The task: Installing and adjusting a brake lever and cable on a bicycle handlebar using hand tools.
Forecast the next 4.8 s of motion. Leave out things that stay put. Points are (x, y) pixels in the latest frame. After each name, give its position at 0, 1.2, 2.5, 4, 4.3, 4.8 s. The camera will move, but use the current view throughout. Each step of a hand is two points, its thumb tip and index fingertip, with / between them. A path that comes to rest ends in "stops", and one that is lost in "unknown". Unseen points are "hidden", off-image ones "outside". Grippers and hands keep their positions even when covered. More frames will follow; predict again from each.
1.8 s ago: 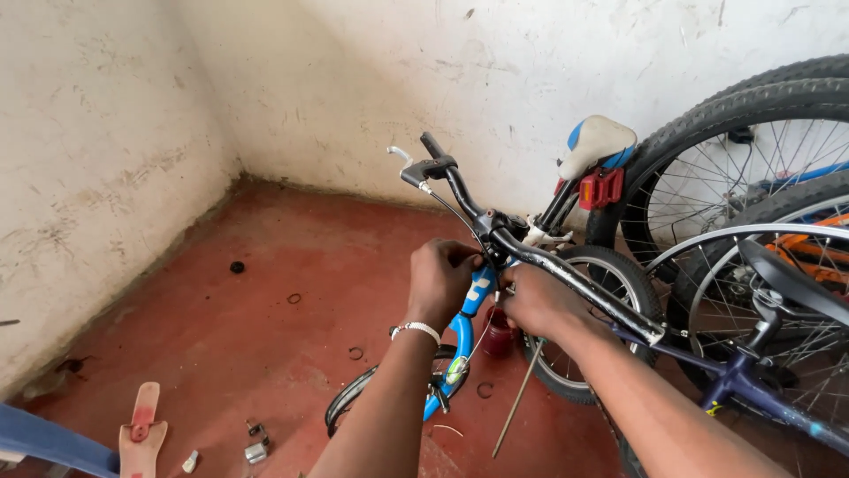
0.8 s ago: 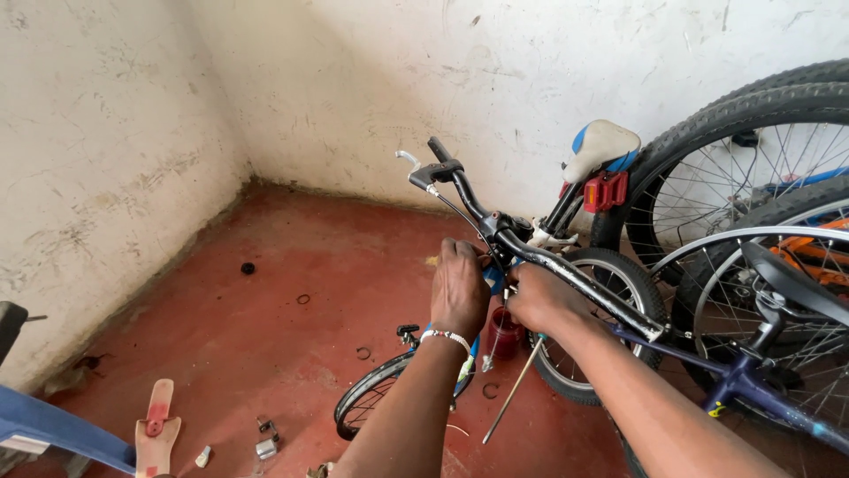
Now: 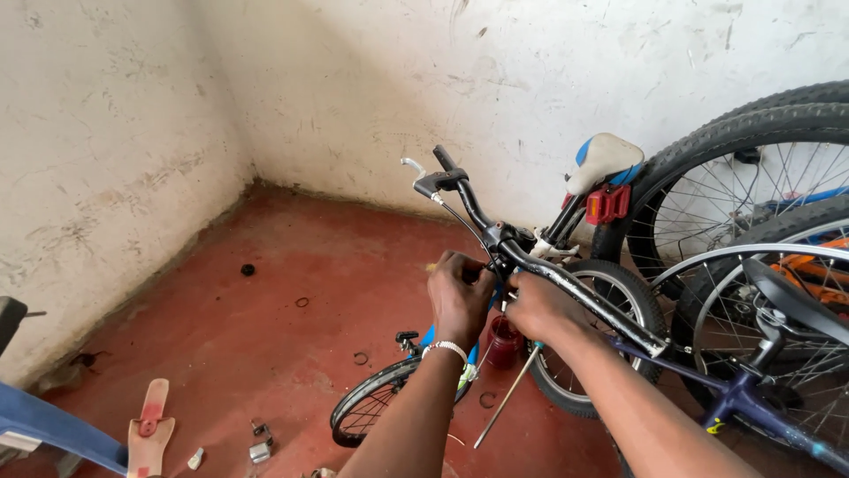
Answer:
left hand: (486, 275)/(483, 276) (479, 265)/(483, 269) (485, 268)/(481, 261) (488, 268)/(481, 263) (485, 266)/(487, 261) (485, 272)/(480, 253)

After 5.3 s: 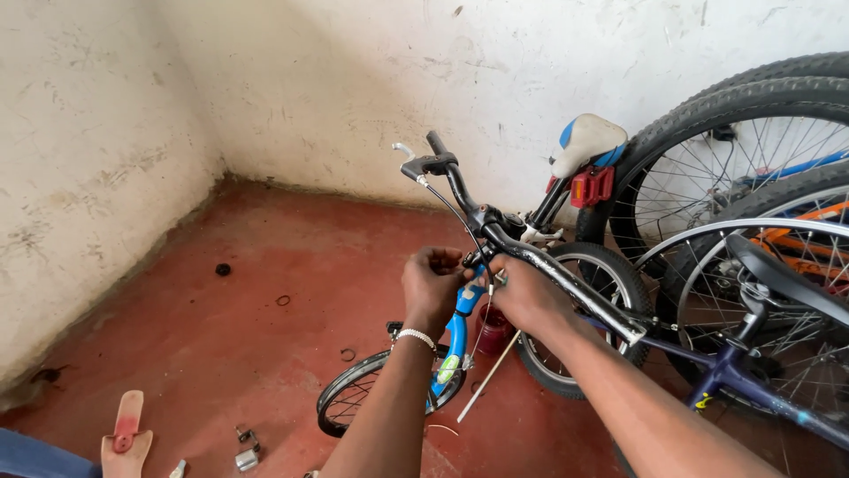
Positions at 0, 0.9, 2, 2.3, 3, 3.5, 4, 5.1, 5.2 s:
long screwdriver with teal handle: (503, 356) (499, 323) (524, 345) (549, 368) (509, 349) (479, 322) stops
left hand: (474, 273)/(461, 257) (475, 265)/(465, 258) (459, 281)/(458, 272) (481, 279)/(491, 309) (463, 264)/(461, 263) (456, 263)/(456, 255) stops
right hand: (493, 309)/(487, 289) (473, 267)/(470, 263) (483, 269)/(492, 284) (502, 263)/(499, 284) (474, 259)/(473, 252) (479, 259)/(483, 274) (468, 251)/(471, 262) (469, 253)/(475, 279) (469, 255)/(476, 278)

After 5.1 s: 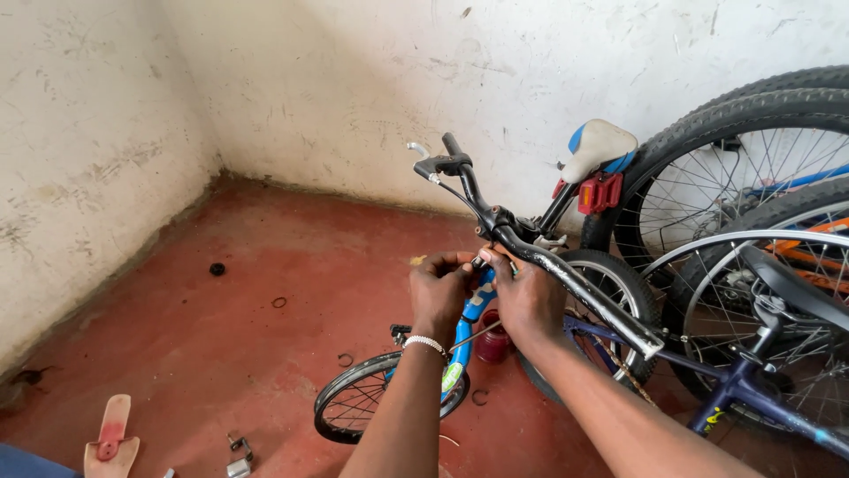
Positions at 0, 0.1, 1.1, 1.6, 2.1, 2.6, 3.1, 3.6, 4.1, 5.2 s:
small blue bicycle: (495, 252) (495, 253) (493, 252) (491, 251) (490, 250) (488, 249) (489, 248) (493, 253) (501, 246) (524, 243)
long screwdriver with teal handle: (491, 327) (491, 327) (492, 325) (489, 326) (476, 330) (472, 333) (476, 328) (487, 352) (512, 333) (528, 309)
left hand: (473, 266)/(473, 260) (473, 266)/(473, 259) (483, 268)/(475, 258) (477, 268)/(471, 259) (477, 266)/(473, 258) (470, 259)/(470, 258) (469, 264)/(469, 266) (466, 265)/(464, 269) (481, 264)/(488, 255) (506, 253)/(505, 246)
right hand: (487, 257)/(493, 283) (488, 258)/(493, 282) (489, 261)/(490, 266) (484, 258)/(490, 260) (480, 250)/(479, 255) (480, 251)/(479, 257) (479, 248)/(485, 254) (481, 264)/(491, 276) (490, 242)/(492, 274) (510, 259)/(544, 264)

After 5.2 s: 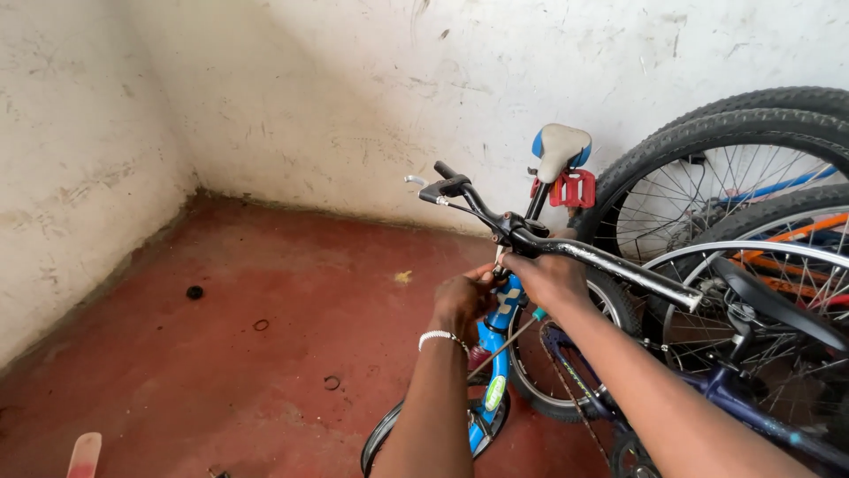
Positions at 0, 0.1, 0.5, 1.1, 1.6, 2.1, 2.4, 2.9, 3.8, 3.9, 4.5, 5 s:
long screwdriver with teal handle: (519, 332) (516, 332) (530, 340) (521, 331) (520, 334) (530, 342) (530, 348) (531, 350) (555, 362) (548, 359) (559, 365) (551, 354)
left hand: (494, 276)/(493, 268) (494, 275)/(492, 267) (495, 279)/(493, 270) (501, 275)/(494, 272) (500, 274)/(496, 268) (503, 275)/(492, 266) (503, 276)/(489, 269) (499, 274)/(498, 265) (505, 222)/(479, 209) (499, 240)/(475, 211) (504, 285)/(502, 276) (496, 276)/(506, 290)
right hand: (499, 283)/(533, 286) (502, 286)/(536, 291) (500, 270)/(535, 274) (518, 275)/(519, 276) (509, 263)/(512, 263) (503, 268)/(500, 267) (502, 268)/(496, 262) (503, 263)/(499, 254) (536, 249)/(529, 256) (534, 247)/(523, 267) (526, 290)/(526, 282) (516, 280)/(516, 278)

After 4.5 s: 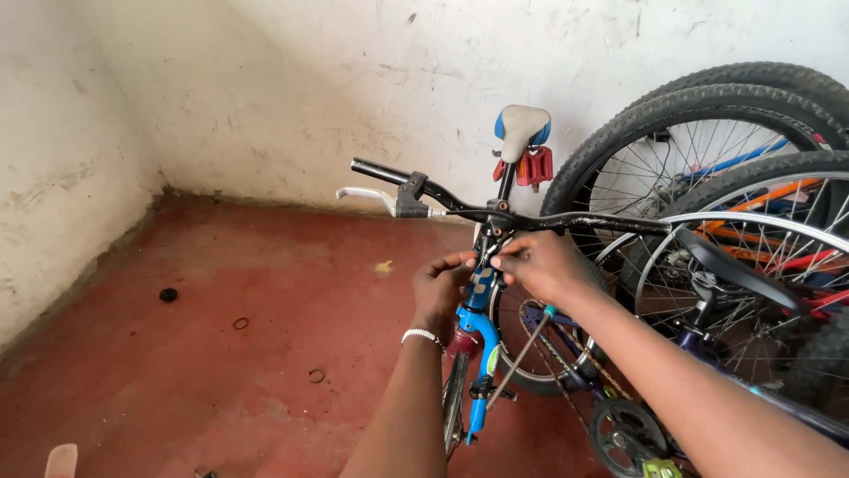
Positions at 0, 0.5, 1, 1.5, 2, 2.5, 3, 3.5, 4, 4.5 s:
small blue bicycle: (488, 255) (482, 249) (483, 248) (486, 250) (490, 250) (493, 249) (479, 249) (480, 246) (471, 246) (484, 251)
long screwdriver with teal handle: (532, 339) (525, 328) (500, 325) (510, 328) (505, 323) (498, 325) (499, 323) (502, 323) (564, 344) (571, 335)
left hand: (477, 264)/(475, 256) (469, 256)/(479, 270) (481, 259)/(482, 267) (481, 262)/(481, 263) (482, 263)/(483, 259) (486, 268)/(484, 269) (477, 269)/(473, 268) (479, 269)/(477, 260) (462, 250)/(463, 257) (474, 256)/(467, 254)
right hand: (499, 268)/(498, 261) (488, 259)/(489, 257) (477, 247)/(485, 250) (479, 240)/(496, 258) (490, 240)/(497, 268) (473, 257)/(486, 267) (484, 243)/(488, 248) (479, 241)/(486, 246) (492, 269)/(496, 272) (521, 279)/(504, 267)

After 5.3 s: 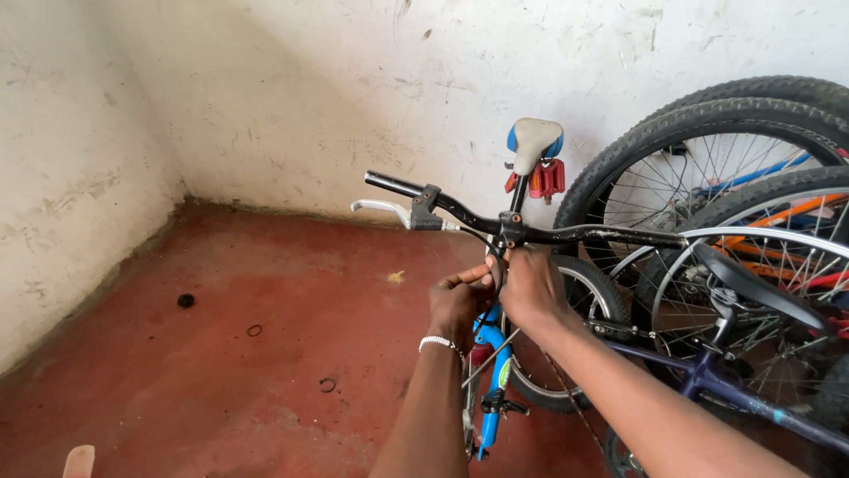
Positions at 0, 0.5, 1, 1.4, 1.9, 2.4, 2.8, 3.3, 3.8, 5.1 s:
long screwdriver with teal handle: (505, 344) (491, 338) (501, 335) (503, 347) (500, 345) (501, 343) (502, 345) (500, 343) (521, 359) (566, 344)
left hand: (494, 277)/(491, 271) (492, 280)/(488, 274) (493, 277)/(489, 272) (490, 276)/(487, 269) (492, 276)/(490, 269) (493, 274)/(491, 268) (492, 273)/(490, 268) (495, 272)/(491, 266) (484, 262)/(485, 259) (491, 263)/(488, 265)
right hand: (499, 277)/(502, 273) (492, 264)/(504, 273) (499, 261)/(509, 260) (491, 267)/(498, 265) (489, 264)/(502, 270) (496, 267)/(503, 268) (494, 267)/(500, 264) (489, 262)/(499, 266) (496, 246)/(503, 268) (527, 243)/(526, 273)

